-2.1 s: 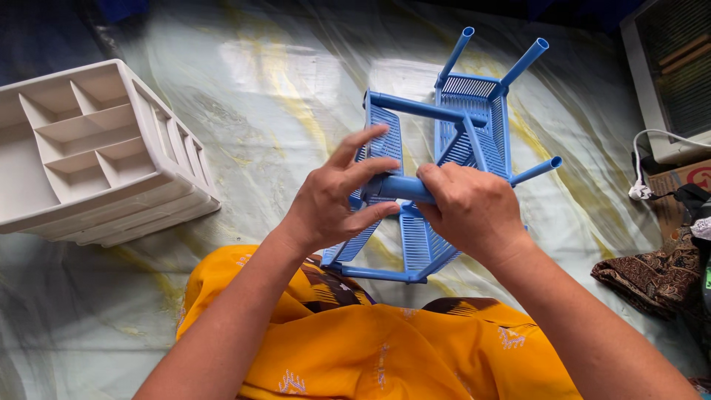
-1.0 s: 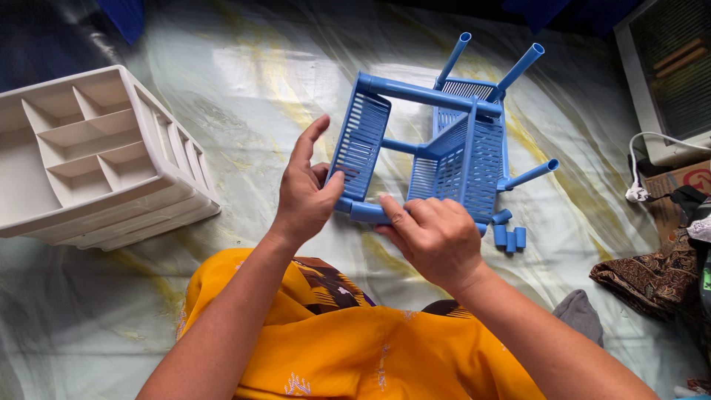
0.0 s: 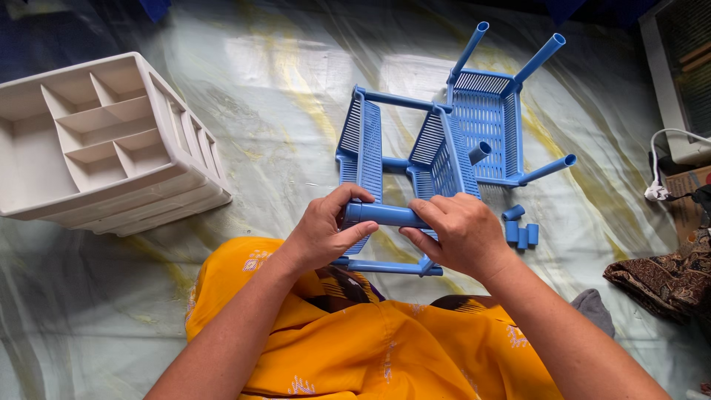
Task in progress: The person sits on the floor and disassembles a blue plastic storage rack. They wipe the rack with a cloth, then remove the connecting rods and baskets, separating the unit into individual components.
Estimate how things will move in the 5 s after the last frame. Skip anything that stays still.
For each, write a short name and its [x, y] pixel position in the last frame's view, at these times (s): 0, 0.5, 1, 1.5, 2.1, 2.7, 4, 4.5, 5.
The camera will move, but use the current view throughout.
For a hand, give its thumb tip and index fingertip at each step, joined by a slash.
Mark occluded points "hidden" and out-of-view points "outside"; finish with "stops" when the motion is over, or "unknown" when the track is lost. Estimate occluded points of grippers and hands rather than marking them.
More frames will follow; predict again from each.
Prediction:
blue basket without rods: [360, 169] [362, 174] [347, 183] [366, 144] [389, 156] [390, 187] [287, 119] [273, 119] [289, 121]
blue basket with rods: [443, 172] [445, 179] [440, 176] [447, 156] [478, 178] [489, 192] [462, 181] [386, 117] [395, 118]
left hand: [375, 226]/[370, 202] [376, 230]/[371, 204] [350, 207]/[343, 170] [355, 209]/[360, 184] [384, 211]/[354, 139] [405, 235]/[398, 210] [262, 188]/[266, 189] [297, 191]/[294, 169] [298, 204]/[301, 180]
right hand: [405, 231]/[413, 208] [410, 233]/[417, 209] [413, 226]/[419, 200] [411, 222]/[420, 192] [441, 174]/[450, 147] [427, 237]/[433, 208] [564, 232]/[577, 210] [359, 173]/[373, 155] [339, 184]/[362, 159]

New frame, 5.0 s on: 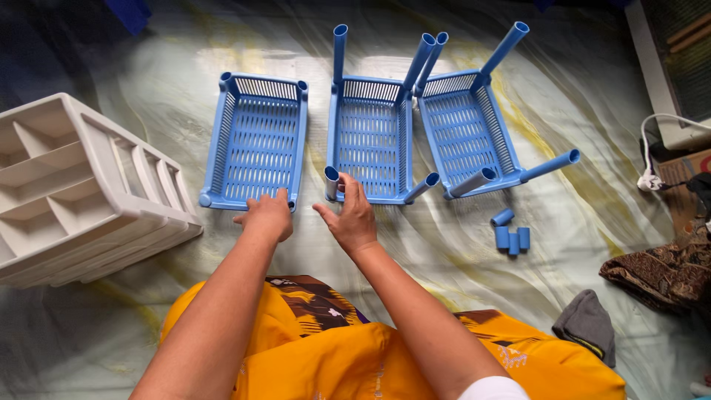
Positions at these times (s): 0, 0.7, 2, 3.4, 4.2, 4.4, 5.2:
blue basket with rods: [370, 139] [392, 139] stops
blue basket with rods: [467, 133] [468, 138] [432, 140] [433, 172] [430, 171] [431, 168] [477, 164]
long blue connecting rod: [550, 167] [550, 167] [550, 167] [500, 227] [498, 232] [523, 220] [560, 240]
left hand: [278, 227]/[280, 199] [313, 219]/[309, 163] [314, 203]/[296, 196] [443, 242]/[440, 236] [441, 241]/[439, 235] [442, 239]/[438, 234] [502, 241]/[518, 224]
right hand: [318, 206]/[341, 177] [437, 194]/[447, 188] [563, 255]/[570, 254] [468, 234]/[476, 227] [468, 230]/[477, 226] [494, 216]/[500, 216] [535, 230]/[558, 224]

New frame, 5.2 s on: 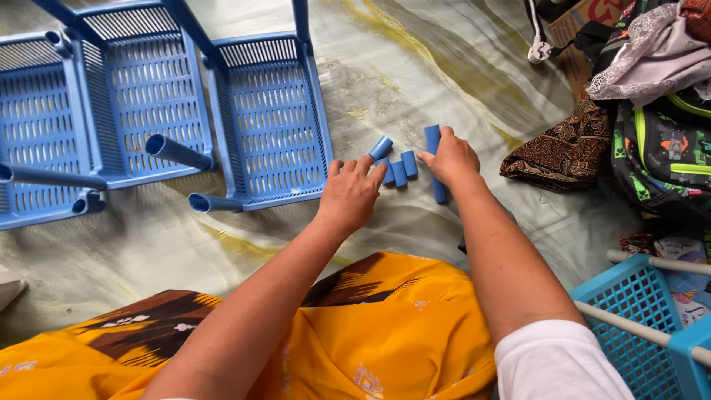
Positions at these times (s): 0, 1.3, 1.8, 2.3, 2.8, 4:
blue basket with rods: [270, 122] [270, 122] [270, 122] [270, 122] [270, 122] [198, 158]
long blue connecting rod: [437, 164] [431, 194] [427, 166] stops
short blue tube: [381, 147] [403, 197] [407, 195] [404, 195] [412, 199] [340, 246]
short blue tube: [386, 171] [387, 207] [403, 214] [396, 214] [393, 208] [324, 256]
short blue tube: [399, 173] [421, 205] [428, 206] [425, 205] [448, 181] [367, 231]
short blue tube: [409, 163] [409, 163] [409, 163] [427, 190] [431, 195] [356, 244]
left hand: [372, 190]/[382, 164] [379, 215]/[389, 193] [391, 219]/[406, 199] [387, 223]/[393, 208] [388, 218]/[397, 210] [160, 189]/[168, 191]
right hand: [420, 156]/[444, 138] [431, 207]/[421, 186] [425, 176]/[403, 152] [421, 215]/[429, 202] [442, 186]/[446, 163] [211, 218]/[215, 205]

